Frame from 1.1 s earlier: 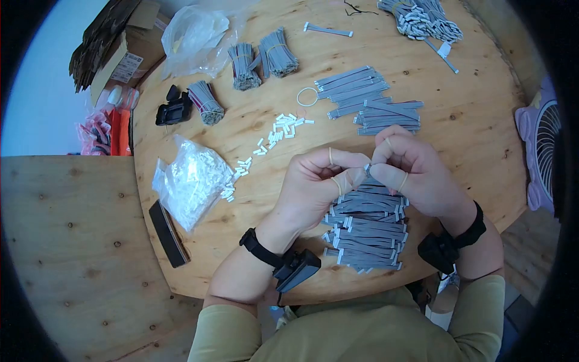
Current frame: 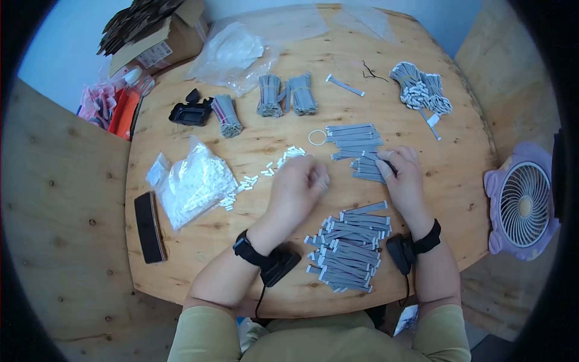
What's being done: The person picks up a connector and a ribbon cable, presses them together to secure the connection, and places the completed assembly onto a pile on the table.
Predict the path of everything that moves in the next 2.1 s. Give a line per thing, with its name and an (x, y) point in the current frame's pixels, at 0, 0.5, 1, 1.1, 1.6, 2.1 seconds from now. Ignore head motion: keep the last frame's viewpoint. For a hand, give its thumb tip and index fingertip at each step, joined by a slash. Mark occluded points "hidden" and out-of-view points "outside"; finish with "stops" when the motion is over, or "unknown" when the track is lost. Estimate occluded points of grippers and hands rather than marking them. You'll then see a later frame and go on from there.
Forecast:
grey ribbon cable: hidden (381, 173) (378, 187) (377, 193) (364, 199) (359, 203)
small white connector: hidden hidden (349, 178) (349, 181) (351, 198) (355, 198)
left hand: (326, 183)/(322, 175) (316, 158)/(313, 153) (341, 181)/(347, 174) (339, 182)/(346, 175) (348, 199)/(352, 194) (349, 198)/(355, 198)
right hand: (383, 164)/(385, 156) (386, 174)/(387, 170) (380, 186)/(377, 183) (378, 189)/(377, 186) (366, 201)/(365, 200) (363, 206)/(362, 203)

